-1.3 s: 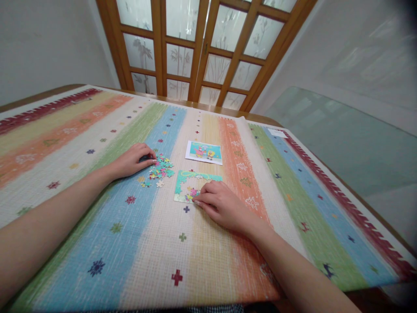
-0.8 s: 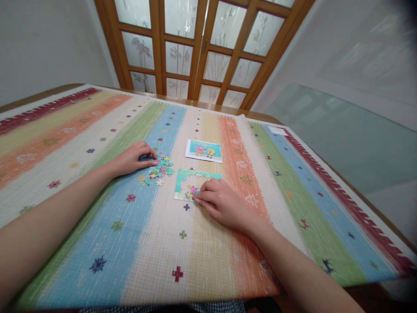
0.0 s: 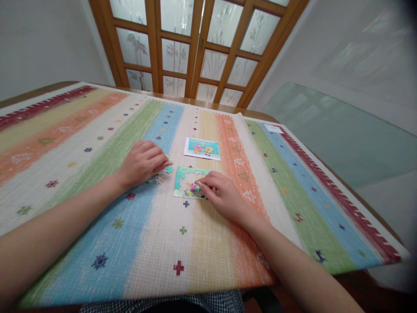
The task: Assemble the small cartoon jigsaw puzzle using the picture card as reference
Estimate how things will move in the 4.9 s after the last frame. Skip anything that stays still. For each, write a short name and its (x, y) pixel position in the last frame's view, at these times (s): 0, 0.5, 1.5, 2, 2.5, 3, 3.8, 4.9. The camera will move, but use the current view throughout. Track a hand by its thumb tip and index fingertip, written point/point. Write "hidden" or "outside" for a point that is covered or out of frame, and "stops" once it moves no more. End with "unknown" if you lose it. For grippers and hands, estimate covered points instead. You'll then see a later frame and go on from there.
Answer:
pink jigsaw piece: (168, 163) (190, 181) (187, 184) (187, 184) (189, 184) (190, 187) stops
left hand: (168, 163)/(164, 164) (185, 185)/(184, 187) (186, 182)/(184, 181) (187, 185)/(183, 183) (186, 184)/(183, 184) (187, 184)/(183, 184) (187, 185)/(183, 183) (189, 186)/(185, 177)
right hand: (200, 185)/(195, 189) (192, 179)/(194, 193) (189, 184)/(193, 192) (189, 185)/(193, 192) (193, 185)/(193, 191) (195, 198)/(192, 200) stops

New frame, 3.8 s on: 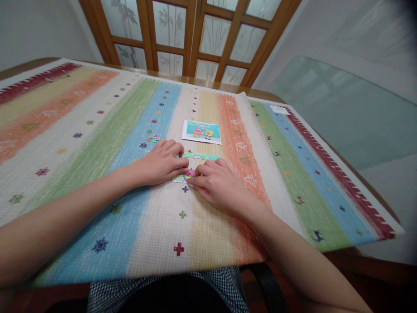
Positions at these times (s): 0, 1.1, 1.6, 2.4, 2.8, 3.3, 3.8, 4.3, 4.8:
pile of loose jigsaw pieces: (152, 140) (152, 140) (152, 140) (152, 140) (152, 140) (152, 140) (152, 140) (152, 140) (160, 146)
left hand: (187, 171)/(182, 169) (189, 171)/(184, 162) (185, 163)/(180, 157) (178, 152)/(176, 152) (156, 136)/(156, 139) (146, 139)/(144, 143) (153, 150)/(145, 149) (151, 157)/(149, 150) (161, 157)/(157, 152)
right hand: (194, 184)/(190, 186) (193, 185)/(190, 186) (192, 182)/(191, 182) (198, 173)/(190, 169) (205, 170)/(197, 165) (214, 165)/(207, 161) (214, 162)/(208, 159) (224, 150)/(221, 149) (223, 151)/(219, 150)

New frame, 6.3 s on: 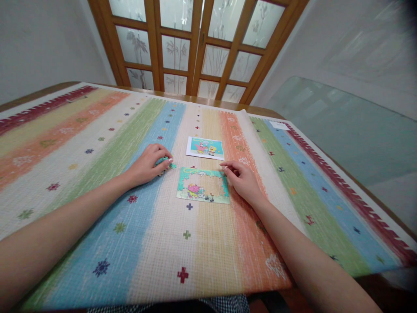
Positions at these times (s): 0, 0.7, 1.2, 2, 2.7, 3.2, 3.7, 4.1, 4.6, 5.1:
pink and dark patterned jigsaw piece: hidden hidden (159, 167) (192, 193) (202, 180) (196, 183) stops
left hand: (171, 161)/(171, 161) (159, 175)/(160, 169) (163, 175)/(158, 172) (176, 198)/(193, 200) (180, 188)/(189, 188) (184, 196)/(196, 193) (186, 197)/(198, 193) (186, 197)/(198, 193) (186, 197)/(198, 193) (161, 156)/(162, 154)
right hand: (224, 168)/(221, 167) (224, 168)/(221, 167) (224, 168)/(221, 167) (193, 193)/(193, 203) (205, 179)/(208, 185) (198, 180)/(201, 186) (198, 185)/(200, 186) (200, 186)/(201, 186) (202, 190)/(199, 189) (215, 176)/(210, 176)

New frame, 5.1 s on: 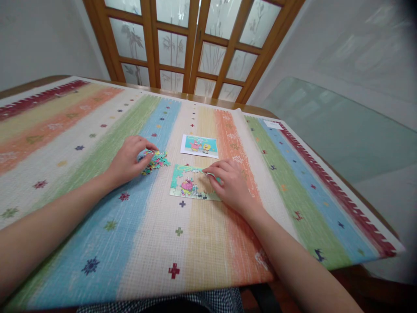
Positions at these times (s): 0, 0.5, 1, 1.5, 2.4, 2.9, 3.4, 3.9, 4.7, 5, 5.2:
left hand: (154, 153)/(156, 152) (156, 157)/(157, 155) (163, 168)/(160, 163) (157, 156)/(156, 156) (159, 160)/(153, 158) (147, 152)/(151, 147) (146, 151)/(149, 149) (148, 155)/(148, 152) (152, 158)/(148, 155) stops

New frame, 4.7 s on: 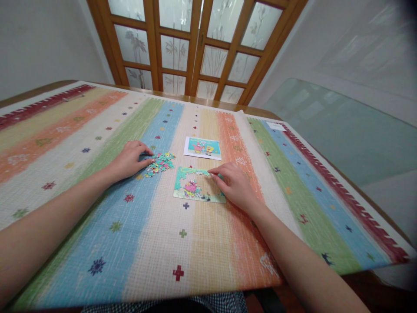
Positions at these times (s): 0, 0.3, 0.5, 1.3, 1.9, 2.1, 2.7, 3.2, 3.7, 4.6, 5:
teal patterned jigsaw piece: hidden hidden hidden (153, 157) (187, 178) (195, 185) (198, 183) stops
left hand: (156, 160)/(152, 157) (156, 159)/(152, 157) (156, 158)/(151, 154) (158, 159)/(152, 156) (187, 181)/(192, 172) (192, 190)/(197, 176) (189, 194)/(196, 192) (188, 198)/(198, 197) stops
right hand: (214, 175)/(208, 175) (214, 176)/(208, 175) (214, 175)/(209, 175) (214, 176)/(208, 176) (205, 178)/(200, 180) (198, 183)/(196, 187) (198, 177)/(202, 183) (197, 178)/(200, 181) (198, 180)/(198, 179) (204, 181)/(202, 182) (204, 184)/(202, 186)

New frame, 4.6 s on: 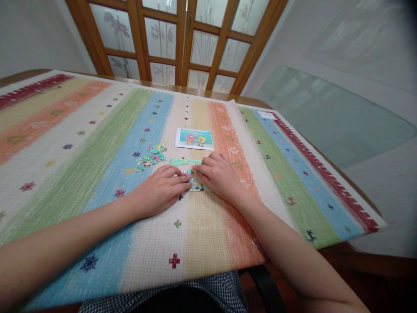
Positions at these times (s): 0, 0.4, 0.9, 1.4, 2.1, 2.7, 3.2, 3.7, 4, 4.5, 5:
pile of loose jigsaw pieces: (151, 156) (151, 156) (151, 156) (151, 156) (151, 156) (151, 156) (151, 156) (153, 155) (159, 152) stops
pale multicolored jigsaw piece: hidden hidden hidden hidden hidden hidden hidden hidden hidden (138, 162) (148, 158)
left hand: (183, 189)/(192, 187) (183, 190)/(192, 188) (186, 189)/(191, 184) (184, 191)/(184, 161) (170, 190)/(173, 156) (169, 188)/(173, 158) (144, 146)/(148, 145) (145, 168)/(144, 160) (154, 161)/(149, 153) (136, 165)/(141, 161) (150, 161)/(146, 158)
right hand: (197, 172)/(195, 173) (197, 175)/(196, 177) (202, 168)/(197, 164) (202, 169)/(198, 163) (202, 181)/(199, 161) (201, 194)/(195, 163) (201, 182)/(197, 161) stops

